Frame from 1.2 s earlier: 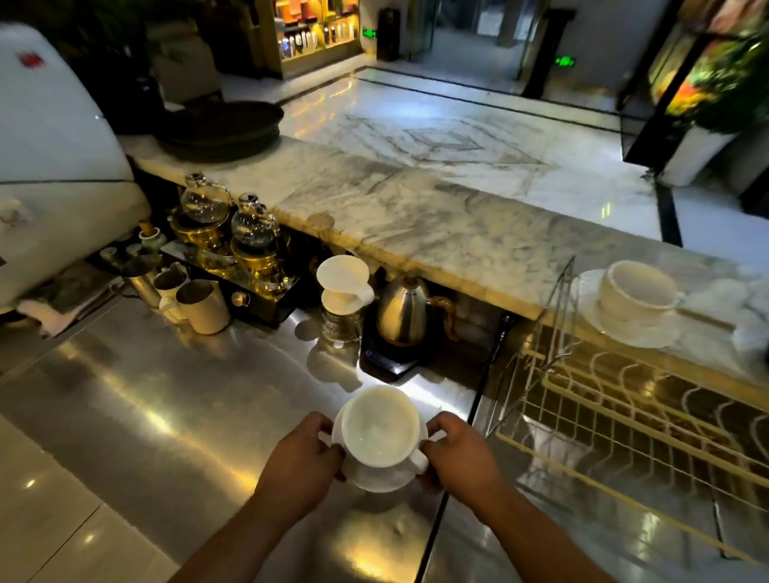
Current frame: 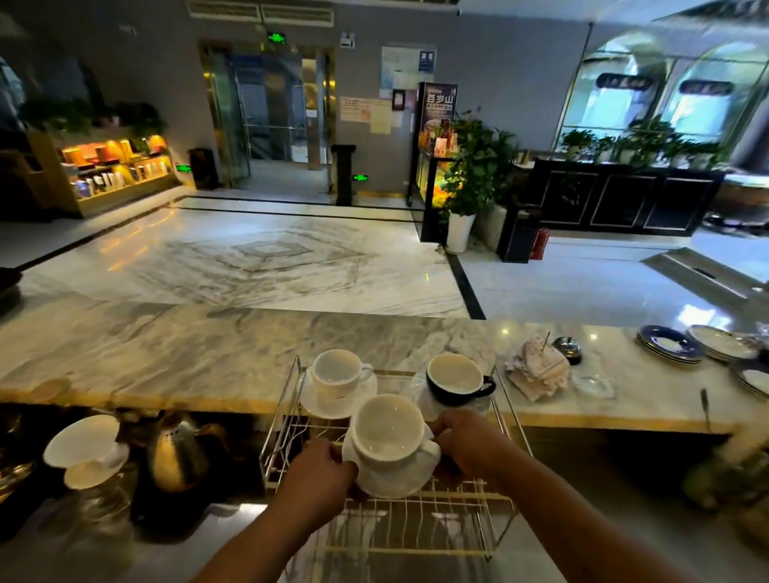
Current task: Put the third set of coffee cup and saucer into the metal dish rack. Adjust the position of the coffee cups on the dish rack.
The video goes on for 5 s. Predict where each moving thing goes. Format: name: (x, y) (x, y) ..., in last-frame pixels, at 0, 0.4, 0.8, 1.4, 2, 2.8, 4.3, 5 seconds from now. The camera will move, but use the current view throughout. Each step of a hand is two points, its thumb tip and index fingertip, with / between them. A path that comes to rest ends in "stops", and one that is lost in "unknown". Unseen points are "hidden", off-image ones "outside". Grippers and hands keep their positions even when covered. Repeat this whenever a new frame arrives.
left hand: (349, 470)/(349, 463) (359, 463)/(359, 456) (355, 466)/(355, 457) (364, 471)/(352, 461) (366, 511)/(370, 459) (382, 519)/(379, 460) (360, 391)/(349, 353) (327, 390)/(370, 356)
right hand: (433, 446)/(431, 445) (437, 433)/(432, 436) (428, 435)/(423, 434) (448, 447)/(437, 442) (416, 526)/(401, 470) (427, 521)/(407, 464) (440, 399)/(439, 353) (418, 365)/(460, 359)

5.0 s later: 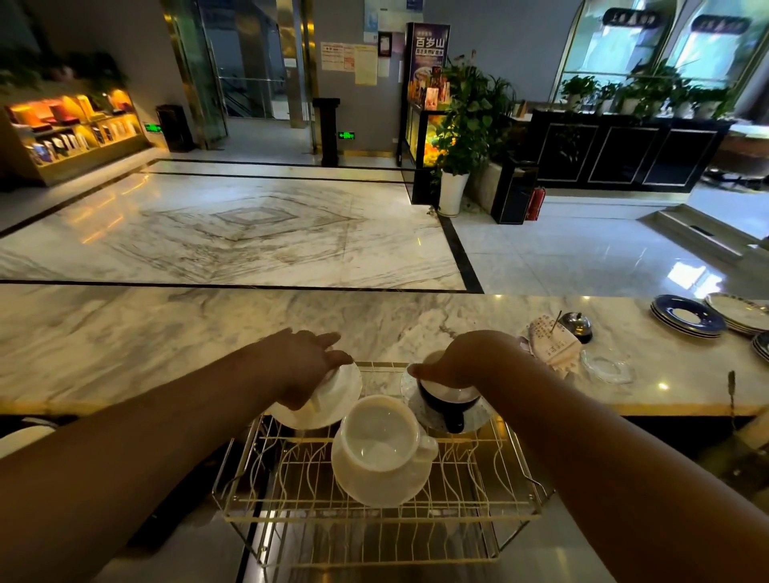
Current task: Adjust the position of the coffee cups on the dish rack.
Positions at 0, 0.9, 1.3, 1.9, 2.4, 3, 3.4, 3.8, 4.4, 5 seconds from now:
left hand: (299, 396)/(351, 350) (314, 406)/(305, 422) (316, 410)/(306, 428) (331, 445)/(329, 450) (357, 457)/(344, 438) (358, 432)/(356, 418) (351, 427)/(358, 427) (341, 426)/(341, 449) (311, 415)/(303, 434) (350, 439)/(347, 430)
right hand: (409, 362)/(458, 348) (448, 411)/(452, 420) (446, 413)/(452, 421) (404, 397)/(400, 390) (403, 402)/(391, 392) (416, 430)/(416, 429) (415, 431)/(411, 436) (427, 426)/(424, 441) (453, 412)/(454, 420) (417, 432)/(414, 428)

